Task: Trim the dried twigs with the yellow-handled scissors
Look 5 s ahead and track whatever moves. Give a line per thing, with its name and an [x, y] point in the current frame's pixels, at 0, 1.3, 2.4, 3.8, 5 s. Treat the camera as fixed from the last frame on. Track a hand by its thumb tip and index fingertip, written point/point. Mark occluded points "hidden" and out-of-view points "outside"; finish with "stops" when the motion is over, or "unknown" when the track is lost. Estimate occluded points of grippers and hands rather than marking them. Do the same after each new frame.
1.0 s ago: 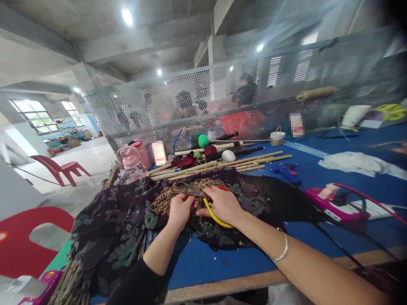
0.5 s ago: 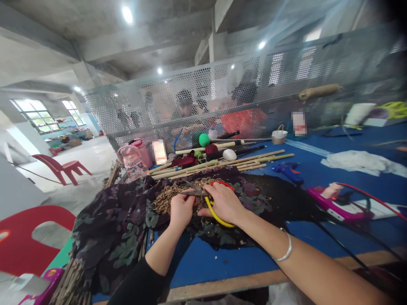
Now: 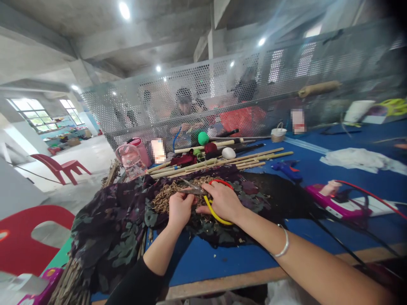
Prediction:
left hand: [194, 193]/[197, 193] [194, 192]/[196, 193] [192, 186]/[193, 194] [188, 193]/[187, 187] [185, 187]/[182, 185]
right hand: [198, 209]/[203, 188] [198, 207]/[203, 188] [198, 205]/[206, 194] [203, 197]/[209, 185] [201, 198]/[206, 186]

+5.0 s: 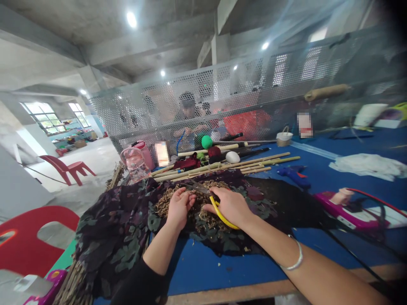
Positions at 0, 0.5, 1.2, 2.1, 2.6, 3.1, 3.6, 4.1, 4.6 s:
yellow-handled scissors: [211, 198] [210, 199] [209, 201] [210, 201] [212, 197] [213, 197] [217, 190] [217, 192] [213, 195]
left hand: [189, 191]/[186, 188] [194, 190]/[194, 193] [200, 195]/[199, 194] [199, 194]/[198, 195] [189, 194]/[190, 190] [190, 193]/[188, 189] [195, 207]/[196, 203] [200, 215]/[202, 216] [199, 193]/[197, 195]
right hand: [205, 203]/[210, 191] [203, 208]/[208, 191] [201, 212]/[206, 191] [201, 212]/[207, 198] [205, 204]/[208, 190] [205, 202]/[208, 189] [209, 196]/[213, 184] [209, 197]/[213, 186] [205, 204]/[209, 187]

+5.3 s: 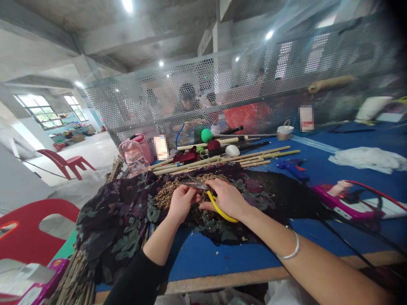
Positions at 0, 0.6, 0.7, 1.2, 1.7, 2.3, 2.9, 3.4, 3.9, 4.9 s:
yellow-handled scissors: [209, 192] [208, 192] [209, 193] [209, 193] [208, 194] [209, 191] [208, 193] [208, 193] [208, 194] [221, 181]
left hand: [199, 186]/[200, 187] [198, 185]/[198, 186] [198, 185]/[198, 186] [197, 186]/[198, 186] [196, 186]/[197, 189] [195, 184]/[194, 185] [197, 187]/[196, 184] [197, 189]/[197, 187] [196, 189]/[196, 192] [193, 197]/[193, 190]
right hand: [201, 206]/[205, 184] [200, 208]/[204, 185] [200, 209]/[204, 184] [199, 207]/[204, 185] [199, 206]/[205, 187] [203, 199]/[208, 185] [201, 204]/[205, 185] [200, 203]/[205, 186] [201, 204]/[207, 190] [212, 187]/[215, 176]

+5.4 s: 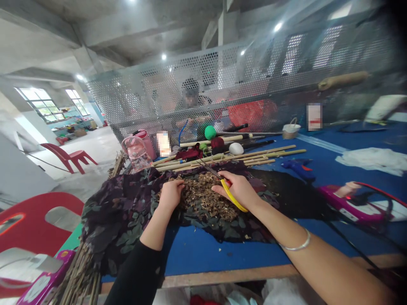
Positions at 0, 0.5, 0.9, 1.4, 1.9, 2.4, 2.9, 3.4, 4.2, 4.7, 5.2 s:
yellow-handled scissors: [223, 181] [221, 182] [221, 182] [219, 184] [217, 184] [216, 186] [214, 187] stops
small dried twig pieces: hidden hidden [183, 180] [190, 181] [193, 180] [194, 182] [195, 182] [197, 187] stops
left hand: [183, 186]/[185, 182] [180, 181]/[178, 173] [181, 177]/[184, 178] [189, 181]/[189, 179] [194, 180]/[192, 177] [196, 181]/[196, 181] [197, 182]/[196, 181] [197, 184]/[196, 181] [201, 185]/[202, 187] stops
right hand: [214, 186]/[216, 176] [213, 187]/[216, 177] [213, 187]/[215, 177] [212, 189]/[214, 179] [212, 191]/[212, 179] [209, 193]/[211, 180] [208, 195]/[210, 180] [205, 201]/[209, 182] [206, 197]/[208, 182] stops

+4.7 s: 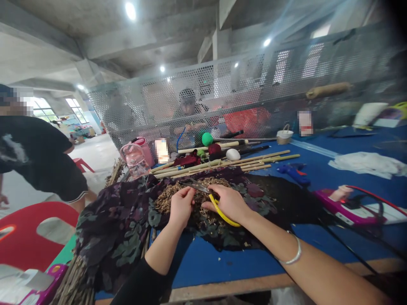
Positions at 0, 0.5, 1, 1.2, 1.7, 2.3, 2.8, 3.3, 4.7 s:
left hand: [195, 188]/[197, 191] [197, 191]/[201, 191] [197, 190]/[201, 192] [198, 191]/[201, 193] [197, 191]/[201, 197] [198, 191]/[201, 194] [197, 193]/[200, 199] [198, 192]/[200, 199] [196, 189]/[198, 194]

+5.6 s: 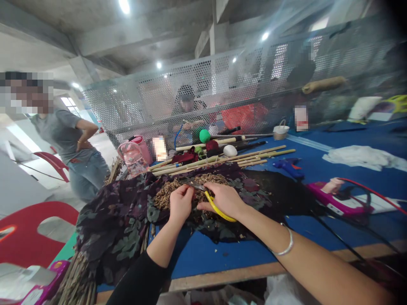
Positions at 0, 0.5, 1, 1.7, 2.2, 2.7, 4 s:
left hand: [193, 187]/[196, 193] [194, 188]/[196, 196] [195, 189]/[196, 198] [193, 187]/[195, 193] [184, 181]/[186, 189] [189, 182]/[189, 184] [189, 185]/[185, 180]
right hand: [198, 206]/[203, 188] [200, 201]/[205, 190] [199, 205]/[207, 193] [200, 201]/[207, 192] stops

